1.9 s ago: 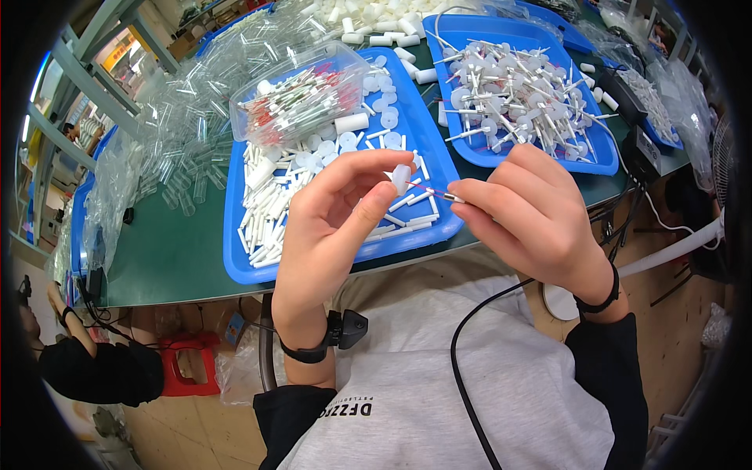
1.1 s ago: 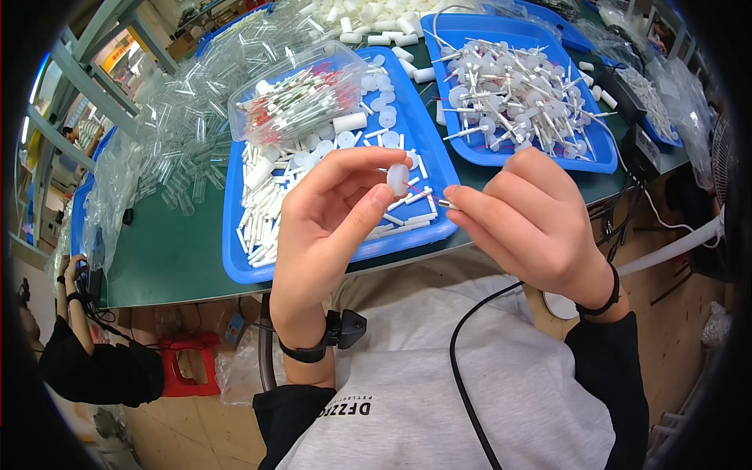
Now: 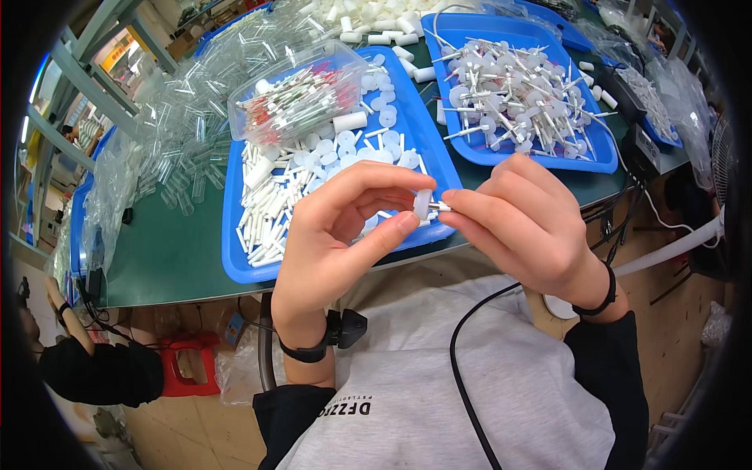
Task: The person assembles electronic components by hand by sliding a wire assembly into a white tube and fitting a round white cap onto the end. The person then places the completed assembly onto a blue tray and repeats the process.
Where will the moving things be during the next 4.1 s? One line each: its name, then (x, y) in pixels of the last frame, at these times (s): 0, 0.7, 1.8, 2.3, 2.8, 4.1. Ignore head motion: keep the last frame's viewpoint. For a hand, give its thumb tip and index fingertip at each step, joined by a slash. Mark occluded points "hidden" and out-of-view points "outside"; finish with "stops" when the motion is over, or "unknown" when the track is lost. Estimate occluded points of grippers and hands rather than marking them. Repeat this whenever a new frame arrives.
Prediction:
round white cap: (422, 204) (426, 241) (432, 196) hidden hidden hidden
wire assembly with red leads: (441, 206) (440, 240) (453, 202) hidden hidden hidden
left hand: (413, 219)/(424, 178) (418, 254)/(425, 221) (402, 210)/(418, 177) (356, 199)/(354, 185) (362, 205)/(361, 192) (343, 213)/(349, 200)
right hand: (458, 218)/(466, 196) (446, 239)/(450, 244) (475, 193)/(472, 231) (524, 67)/(529, 49) (327, 86)/(325, 80) (379, 238)/(361, 211)

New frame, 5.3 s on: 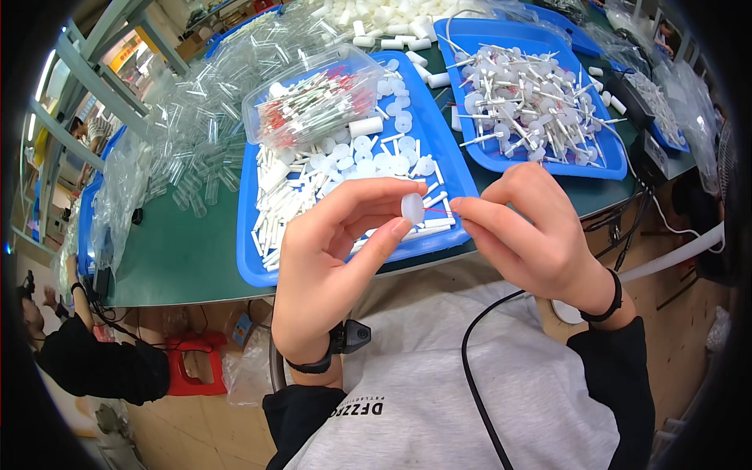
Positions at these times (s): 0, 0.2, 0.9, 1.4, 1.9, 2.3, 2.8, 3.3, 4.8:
round white cap: (412, 208) (414, 212) (418, 213) (432, 220) (462, 248) (457, 233) (524, 133) (516, 149) (510, 215)
wire assembly with red leads: (452, 208) (451, 210) (472, 216) (471, 223) (481, 236) (475, 220) (529, 157) (505, 177) (487, 230)
left hand: (404, 221)/(409, 181) (409, 229)/(415, 188) (409, 228)/(416, 191) (424, 236)/(431, 195) (450, 255)/(466, 226) (444, 244)/(461, 217) (414, 203)/(415, 182) (435, 209)/(435, 199) (441, 258)/(444, 245)
right hand: (476, 223)/(467, 205) (484, 231)/(469, 207) (483, 226)/(482, 198) (486, 235)/(485, 207) (481, 250)/(478, 235) (477, 235)/(470, 232) (522, 166)/(512, 151) (506, 184)/(502, 162) (494, 241)/(473, 194)

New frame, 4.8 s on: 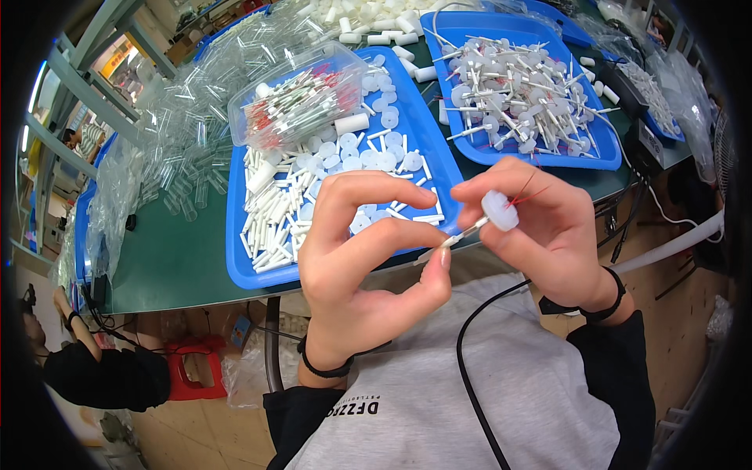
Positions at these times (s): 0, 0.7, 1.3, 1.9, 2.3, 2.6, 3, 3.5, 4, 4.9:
round white cap: (499, 210) (496, 224) (498, 227) (501, 250) (513, 231) (496, 208) (548, 48) hidden hidden hidden
wire assembly with red leads: (475, 227) (470, 240) (472, 240) (475, 251) (488, 234) (473, 215) hidden hidden hidden hidden
thin white tube: (442, 247) (439, 253) (439, 255) (442, 261) (459, 246) (454, 228) hidden hidden hidden hidden
left hand: (428, 257)/(430, 244) (427, 263)/(431, 244) (430, 260)/(435, 245) (434, 266)/(438, 250) (434, 260)/(435, 239) (433, 242)/(433, 228) (386, 205)/(380, 188) (404, 207)/(396, 199) (392, 198)/(384, 190) (389, 185)/(384, 179)
right hand: (482, 238)/(458, 190) (473, 258)/(444, 186) (479, 243)/(459, 207) (475, 255)/(463, 240) (486, 241)/(472, 216) (478, 224)/(460, 187) (547, 61)/(560, 21) (483, 104)/(465, 69) (308, 82)/(299, 77) (300, 93)/(299, 88)

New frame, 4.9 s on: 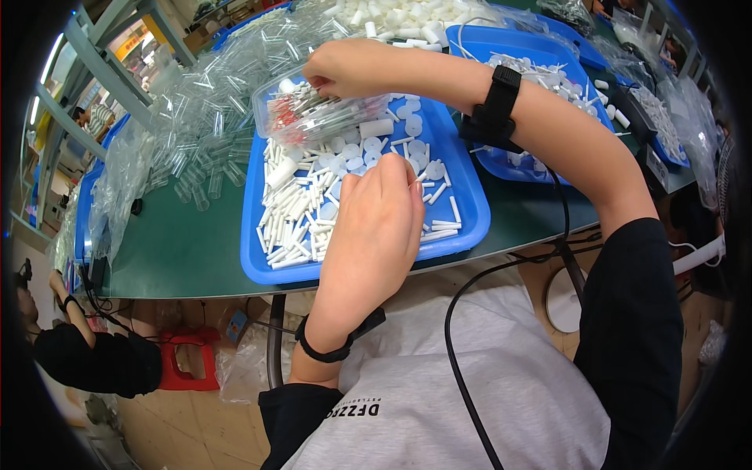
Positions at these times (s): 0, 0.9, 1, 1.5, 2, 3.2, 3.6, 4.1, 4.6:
thin white tube: hidden hidden hidden (284, 302) (314, 214) (421, 259) (439, 257) (454, 262) (447, 255)
wire assembly with red leads: hidden (304, 41) (301, 34) (382, 172) (411, 191) (496, 241) (517, 222) stops
left hand: (413, 190)/(408, 184) (414, 188)/(407, 187) (416, 190)/(408, 188) (291, 306)/(282, 292) (309, 224)/(310, 219) (409, 265)/(414, 254) (428, 268)/(433, 252) (445, 277)/(443, 261) (441, 270)/(436, 254)
right hand: (325, 93)/(324, 87) (318, 44)/(320, 37) (321, 34)/(324, 27) (411, 162)/(419, 156) (442, 193)/(439, 187) (529, 238)/(515, 223) (507, 250)/(496, 243) (497, 250)/(490, 231) (498, 243)/(493, 228)

